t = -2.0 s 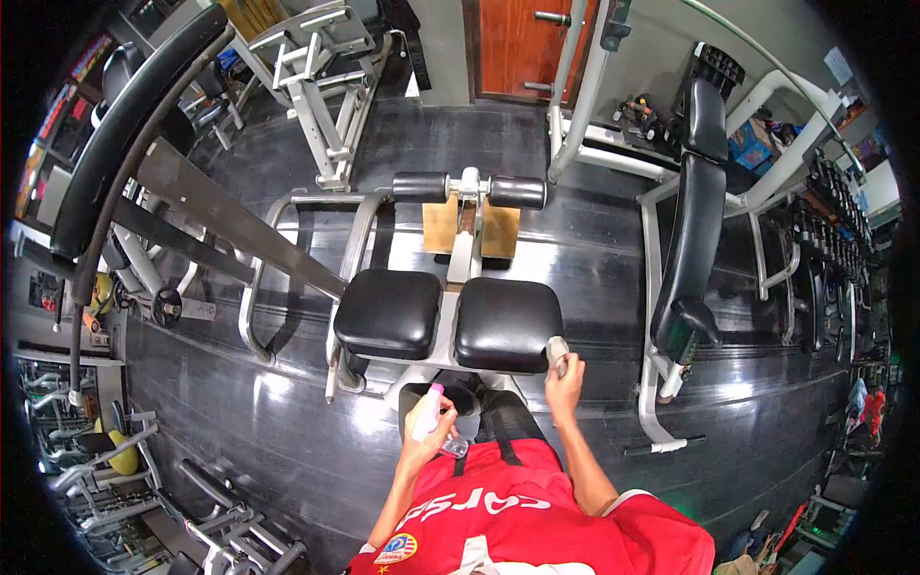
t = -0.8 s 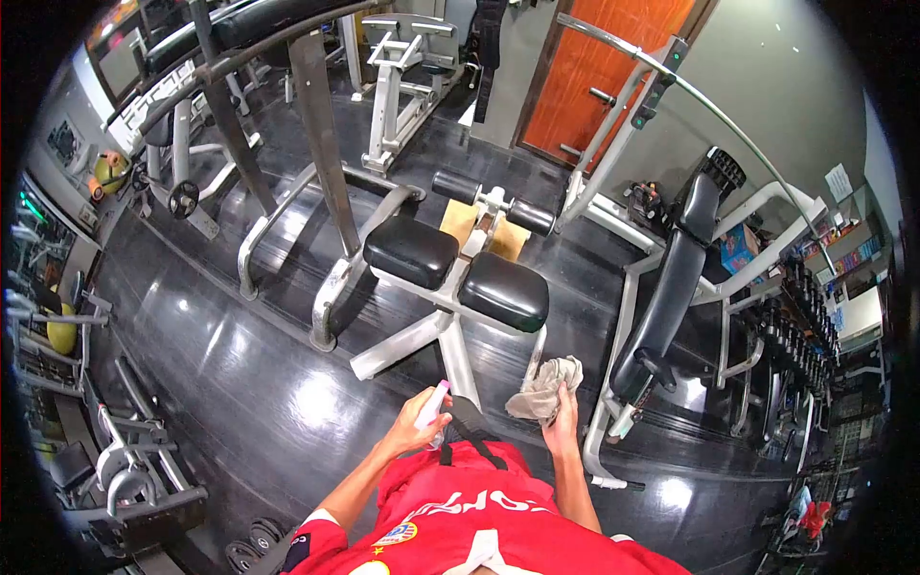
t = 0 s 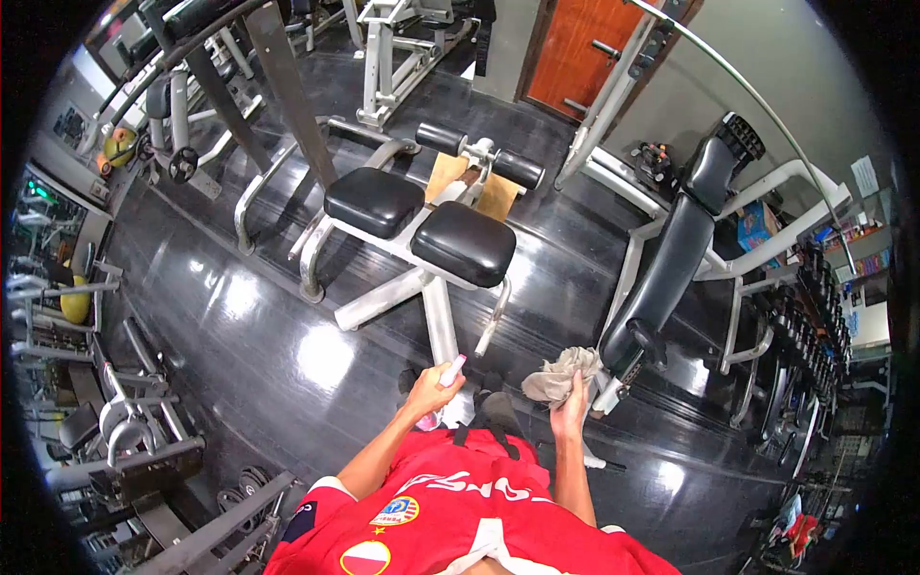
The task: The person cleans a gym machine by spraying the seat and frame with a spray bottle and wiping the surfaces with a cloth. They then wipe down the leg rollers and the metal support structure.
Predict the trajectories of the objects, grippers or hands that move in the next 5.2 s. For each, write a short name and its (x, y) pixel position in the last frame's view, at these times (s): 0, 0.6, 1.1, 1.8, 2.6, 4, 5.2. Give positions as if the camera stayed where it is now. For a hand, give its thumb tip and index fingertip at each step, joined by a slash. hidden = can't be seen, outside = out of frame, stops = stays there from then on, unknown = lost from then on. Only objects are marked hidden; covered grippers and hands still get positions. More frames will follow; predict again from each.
clear spray bottle with pink nozzle: (443, 388) (482, 380) (483, 409) (454, 432) stops
beige cleaning cloth: (561, 377) (587, 355) (509, 280) (514, 266) (513, 270) (494, 301) (484, 325)
left hand: (463, 379)/(456, 380) (498, 363)/(492, 365) (499, 395)/(493, 395) (464, 413)/(460, 412) (460, 414)/(454, 412) (462, 417)/(457, 415) (459, 422)/(453, 420)
right hand: (580, 371)/(577, 357) (602, 348)/(595, 339) (512, 289)/(514, 278) (519, 273)/(517, 262) (511, 282)/(514, 269) (487, 316)/(477, 311) (493, 320)/(482, 316)

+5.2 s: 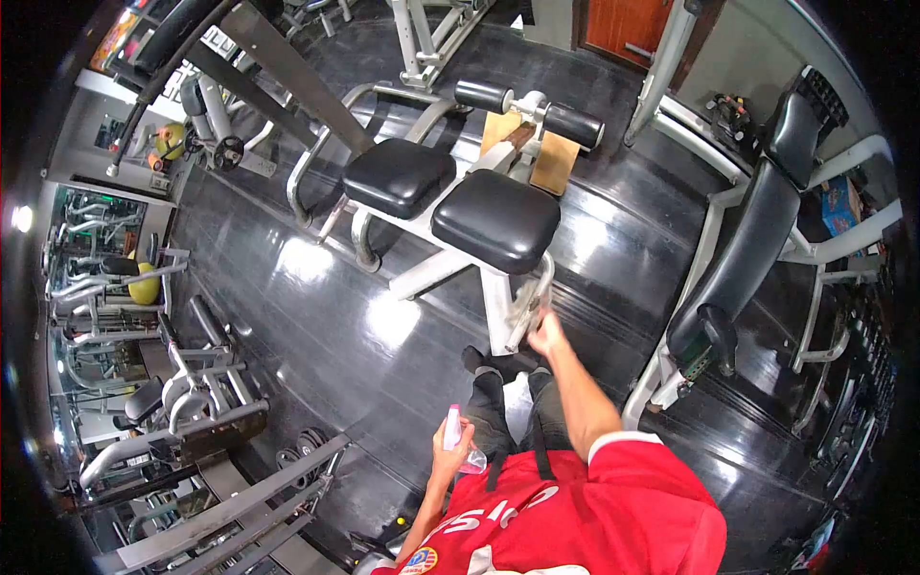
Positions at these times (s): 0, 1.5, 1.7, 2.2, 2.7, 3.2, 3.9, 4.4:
clear spray bottle with pink nozzle: (460, 438) (462, 462) (461, 457) (532, 405) (590, 309) (574, 202) (537, 182) (540, 182)
beige cleaning cloth: (529, 308) (600, 434) (602, 436) (652, 367) (720, 266) (673, 184) (624, 130) (605, 115)
left hand: (472, 426)/(467, 422) (475, 467)/(473, 451) (475, 450)/(473, 435) (555, 402)/(542, 376) (612, 308)/(602, 294) (581, 186)/(566, 182) (519, 159)/(515, 167) (525, 163)/(523, 165)
right hand: (539, 303)/(528, 297) (623, 432)/(605, 421) (623, 436)/(605, 423) (676, 365)/(660, 348) (736, 265)/(725, 247) (687, 175)/(671, 162) (629, 118)/(616, 118) (608, 103)/(598, 107)

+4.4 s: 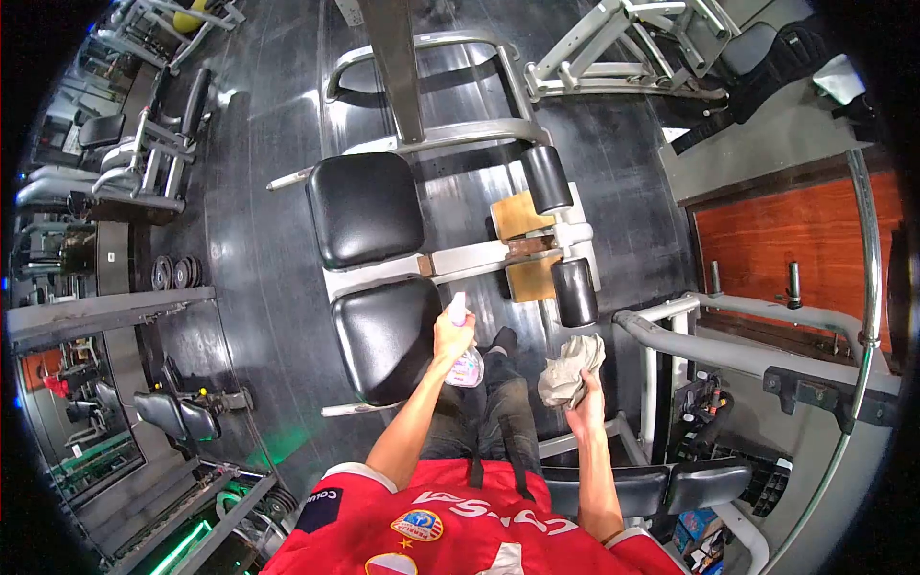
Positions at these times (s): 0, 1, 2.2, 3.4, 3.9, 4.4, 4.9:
clear spray bottle with pink nozzle: (461, 345) (398, 197) (392, 200) (393, 190) (396, 191) (396, 196) (416, 195)
beige cleaning cloth: (571, 369) (453, 263) (453, 260) (449, 246) (443, 249) (456, 242) (472, 255)
left hand: (471, 316)/(469, 315) (406, 177)/(400, 173) (403, 191)/(404, 175) (403, 187)/(400, 178) (407, 184)/(404, 175) (405, 182)/(407, 172) (436, 184)/(429, 173)
right hand: (585, 369)/(581, 352) (461, 281)/(446, 258) (442, 285)/(425, 269) (474, 247)/(454, 244) (451, 254)/(429, 247) (451, 266)/(435, 250) (458, 280)/(444, 259)

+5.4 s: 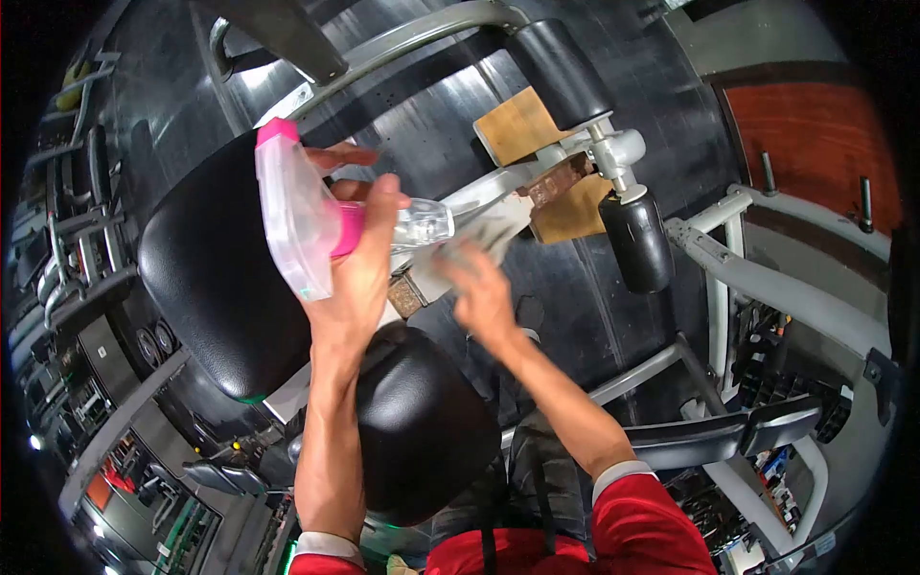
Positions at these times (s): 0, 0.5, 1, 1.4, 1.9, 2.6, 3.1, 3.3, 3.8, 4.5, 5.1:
clear spray bottle with pink nozzle: (339, 220) (342, 231) (347, 234) (380, 243) (372, 243) (366, 239) (382, 224) (403, 230) (429, 239) (421, 235) (419, 229)
beige cleaning cloth: (467, 247) (498, 223) (518, 213) (516, 194) (485, 227) (454, 269) (432, 279) (493, 247) (462, 283) (426, 322) (451, 309)
left hand: (390, 184)/(339, 148) (378, 195)/(349, 158) (385, 202)/(359, 159) (415, 214)/(396, 172) (412, 213)/(391, 167) (404, 202)/(380, 159) (425, 194)/(404, 154) (446, 203)/(429, 160) (474, 211)/(458, 167) (468, 210)/(449, 164) (468, 206)/(451, 163)
right hand: (468, 288)/(437, 260) (495, 261)/(468, 234) (513, 247)/(491, 209) (529, 227)/(512, 191) (512, 258)/(483, 227) (457, 308)/(427, 288) (451, 297)/(425, 278) (493, 274)/(482, 253) (456, 286)/(465, 266) (415, 313)/(406, 312) (460, 288)/(456, 282)

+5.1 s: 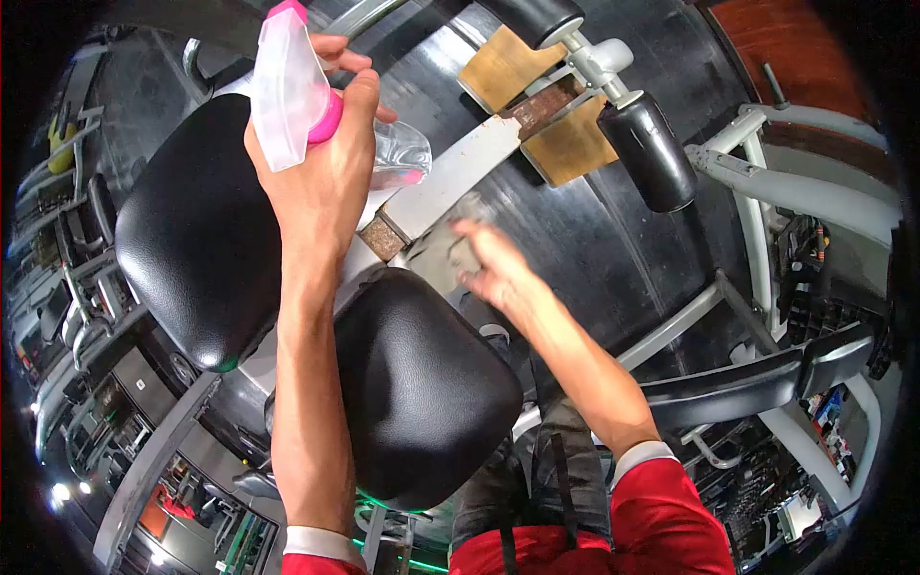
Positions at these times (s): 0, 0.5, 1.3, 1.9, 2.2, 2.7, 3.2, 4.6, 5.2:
clear spray bottle with pink nozzle: (328, 115) (325, 114) (328, 121) (260, 132) (264, 127) (277, 124) (291, 124) (590, 229) (605, 233)
beige cleaning cloth: (446, 250) (469, 207) (417, 236) (448, 154) (398, 221) (442, 187) (451, 190) (624, 263) (663, 288)
left hand: (374, 74)/(349, 41) (362, 79)/(339, 49) (364, 92)/(347, 60) (284, 84)/(268, 69) (296, 83)/(273, 65) (301, 80)/(274, 51) (320, 84)/(300, 62) (616, 247)/(617, 212) (628, 234)/(621, 231)
right hand: (451, 224)/(447, 220) (468, 207)/(479, 194) (446, 274)/(421, 254) (485, 186)/(452, 157) (432, 259)/(375, 242) (460, 217)/(413, 195) (475, 222)/(426, 200) (637, 273)/(632, 250) (683, 299)/(684, 275)

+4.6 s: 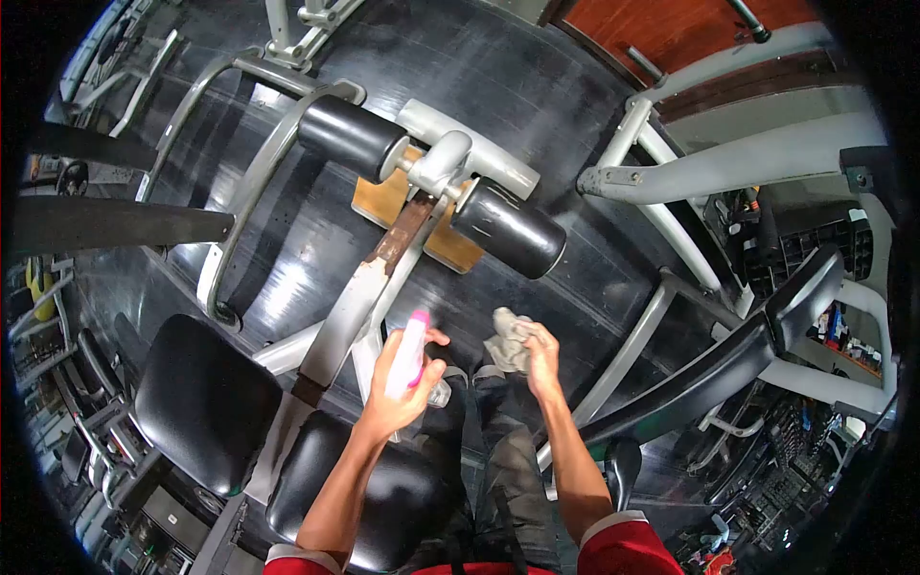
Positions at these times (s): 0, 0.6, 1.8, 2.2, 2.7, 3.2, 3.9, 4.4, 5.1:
clear spray bottle with pink nozzle: (413, 362) (449, 345) (448, 343) (443, 344) (446, 341) (448, 339) (447, 339) (444, 337) (439, 335)
beige cleaning cloth: (509, 341) (560, 345) (497, 217) (493, 210) (535, 230) (505, 214) (483, 204) (524, 232) (481, 205)
left hand: (441, 365)/(433, 339) (471, 338)/(465, 337) (465, 339)/(465, 333) (459, 340)/(459, 335) (462, 337)/(461, 332) (464, 339)/(461, 334) (464, 334)/(463, 331) (461, 331)/(460, 328) (457, 334)/(454, 327)
right hand: (524, 345)/(513, 327) (580, 348)/(580, 323) (490, 241)/(474, 201) (510, 235)/(492, 209) (551, 232)/(554, 204) (500, 223)/(513, 189) (486, 199)/(474, 170) (537, 242)/(534, 211) (495, 229)/(477, 204)

